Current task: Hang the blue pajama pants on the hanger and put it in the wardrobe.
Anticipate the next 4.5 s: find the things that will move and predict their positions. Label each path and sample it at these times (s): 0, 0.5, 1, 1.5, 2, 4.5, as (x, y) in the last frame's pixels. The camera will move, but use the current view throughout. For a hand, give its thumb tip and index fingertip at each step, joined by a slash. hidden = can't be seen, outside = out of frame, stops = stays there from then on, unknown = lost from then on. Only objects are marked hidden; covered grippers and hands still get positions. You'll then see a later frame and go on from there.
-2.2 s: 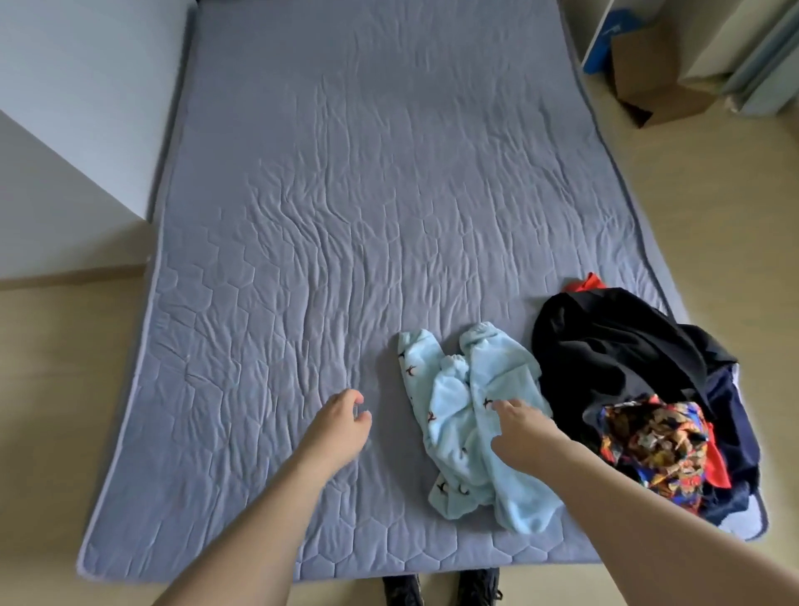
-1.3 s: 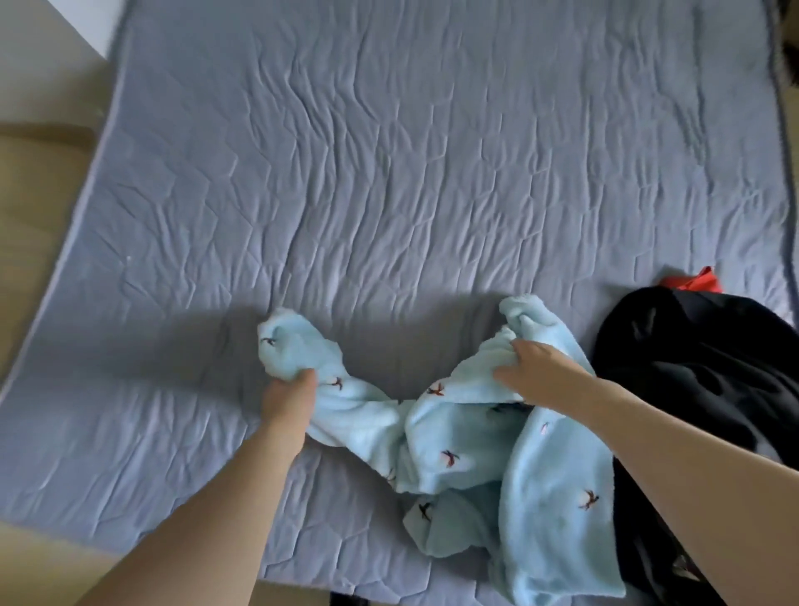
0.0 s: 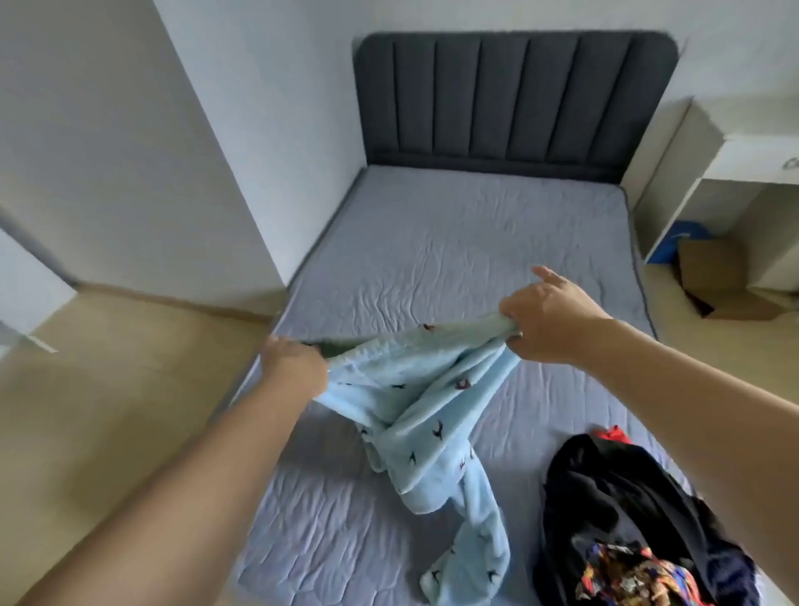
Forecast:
light blue pajama pants: (424, 419) outside outside outside outside outside
left hand: (316, 361)/(313, 344) outside unknown
right hand: (508, 331)/(510, 328) (142, 26)/(160, 44) outside outside outside outside

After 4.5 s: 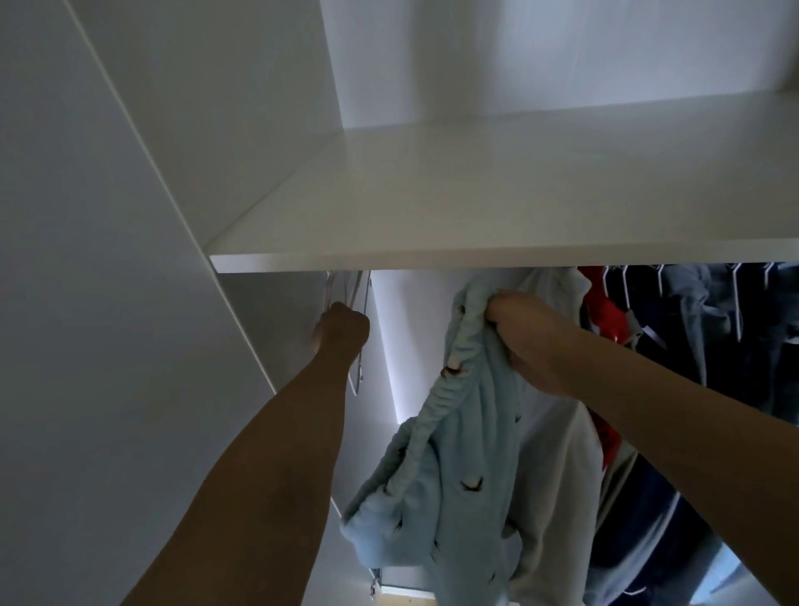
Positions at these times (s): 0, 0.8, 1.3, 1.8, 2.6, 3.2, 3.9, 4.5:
light blue pajama pants: (459, 462) (540, 590) outside outside hidden hidden hidden hidden
white wire hanger: (356, 337) (385, 411) outside hidden hidden hidden hidden hidden
left hand: (348, 327)/(346, 321) (343, 432)/(347, 447) outside unknown
right hand: (469, 315)/(458, 332) (509, 362)/(501, 368) (549, 309)/(520, 291) (656, 370)/(616, 336) unknown

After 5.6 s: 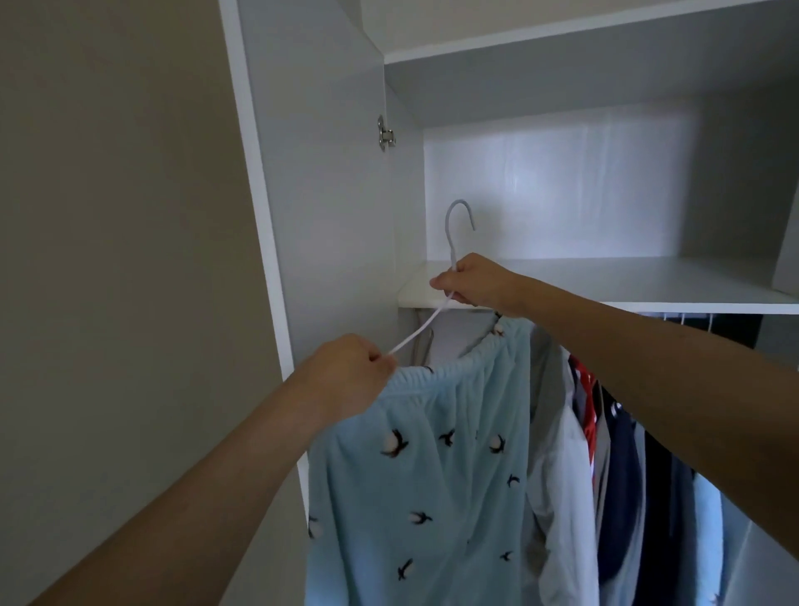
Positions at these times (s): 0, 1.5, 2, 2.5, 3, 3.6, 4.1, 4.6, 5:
light blue pajama pants: (431, 475) (480, 439) (499, 437) (516, 430) (532, 405) (545, 389) (550, 353) (552, 403) (529, 417)
white wire hanger: (447, 312) (461, 362) (471, 379) (495, 376) (517, 353) (532, 338) (546, 343) (552, 355) (543, 350)
left hand: (391, 354)/(371, 380) (441, 421)/(454, 424) (470, 421)/(480, 424) (491, 413)/(499, 416) (514, 384)/(513, 377) (531, 363)/(533, 364) (543, 369)/(547, 373) (561, 378)/(559, 385) (504, 421)/(507, 417)
right hand: (431, 282)/(448, 299) (447, 336)/(468, 354) (506, 451)/(519, 419) (519, 436)/(514, 413) (540, 377)/(534, 369) (540, 332)/(537, 328) (548, 330)/(546, 330) (549, 350)/(546, 346) (528, 372)/(522, 361)

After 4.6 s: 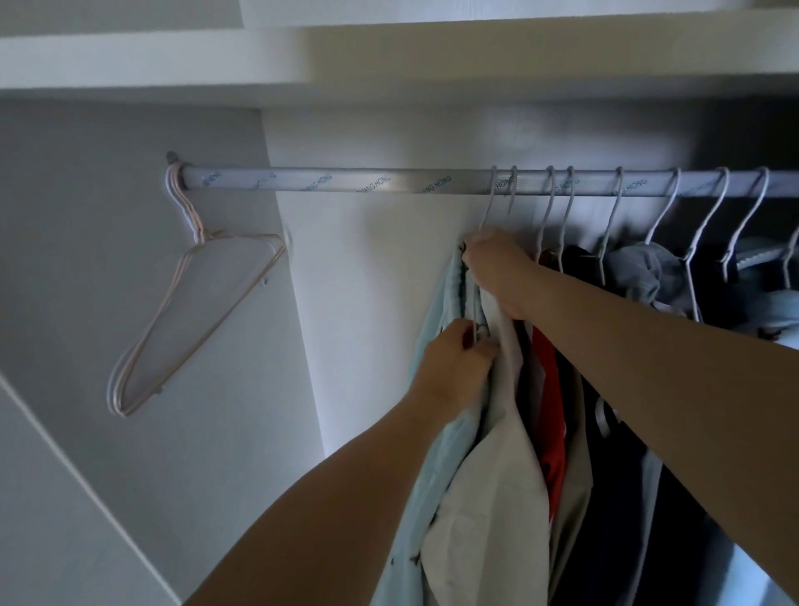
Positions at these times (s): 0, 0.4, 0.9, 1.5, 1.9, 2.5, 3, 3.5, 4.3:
light blue pajama pants: (443, 450) (354, 512) (354, 512) (384, 493) (411, 446) (443, 418) (418, 411) stops
white wire hanger: (477, 281) (458, 269) stops
left hand: (491, 335)/(485, 349) (359, 434)/(373, 419) (293, 605)/(302, 567) outside/(357, 605) (350, 564)/(353, 553) (373, 551)/(383, 535) (349, 572)/(360, 555) (335, 587)/(338, 533) unknown
right hand: (471, 269)/(466, 261) (414, 323)/(408, 297) (349, 538)/(346, 525) (383, 557)/(386, 550) (388, 518)/(397, 505) (404, 524)/(410, 497) (386, 555)/(386, 514) outside/(430, 566) unknown

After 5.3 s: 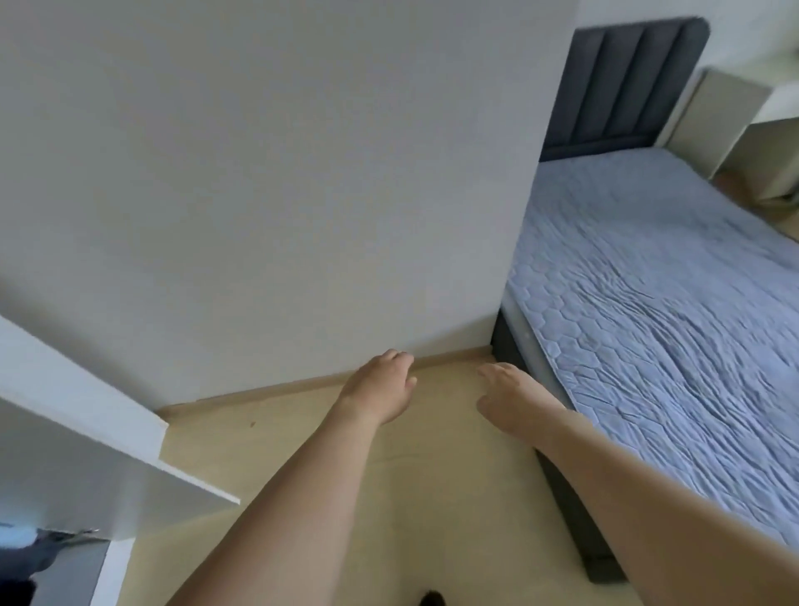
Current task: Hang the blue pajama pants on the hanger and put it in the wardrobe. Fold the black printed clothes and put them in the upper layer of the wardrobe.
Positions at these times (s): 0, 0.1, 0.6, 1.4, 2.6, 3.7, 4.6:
left hand: (413, 372)/(410, 358) (451, 364)/(447, 348) (691, 393)/(675, 373) outside outside outside outside
right hand: (483, 396)/(480, 367) (524, 394)/(520, 368) outside/(785, 400) outside outside outside outside

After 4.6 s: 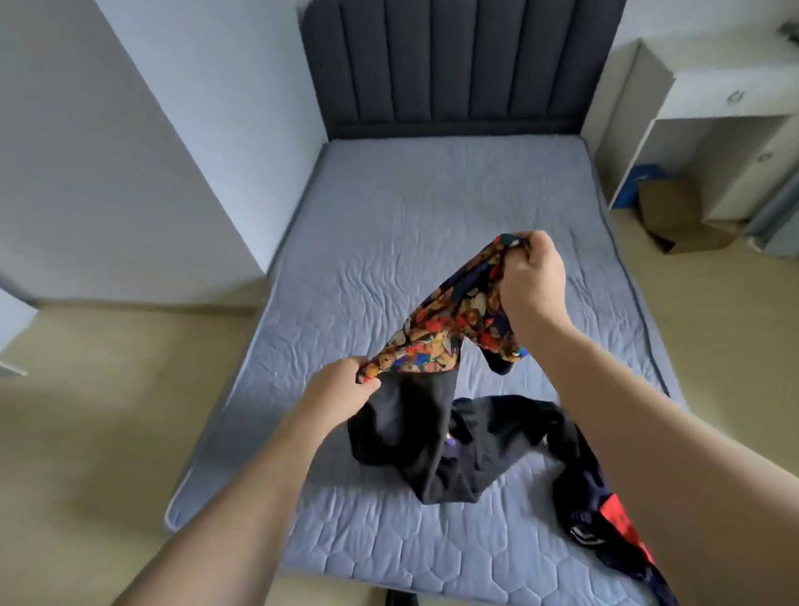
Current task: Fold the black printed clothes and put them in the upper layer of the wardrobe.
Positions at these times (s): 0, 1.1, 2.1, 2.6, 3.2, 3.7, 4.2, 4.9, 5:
black sweatshirt with printed sleeve: (431, 406) (383, 392) (338, 463) (369, 464) (374, 463) (364, 397) (354, 389) (375, 370) (374, 378)
left hand: (377, 378)/(374, 379) (314, 330)/(328, 344) unknown
right hand: (518, 252)/(504, 240) (307, 228)/(298, 228) (307, 406)/(311, 394) (371, 395)/(381, 384) (395, 414)/(399, 415) (388, 308)/(392, 293) (471, 400)/(479, 382) (559, 408)/(561, 411) (556, 402)/(564, 415)

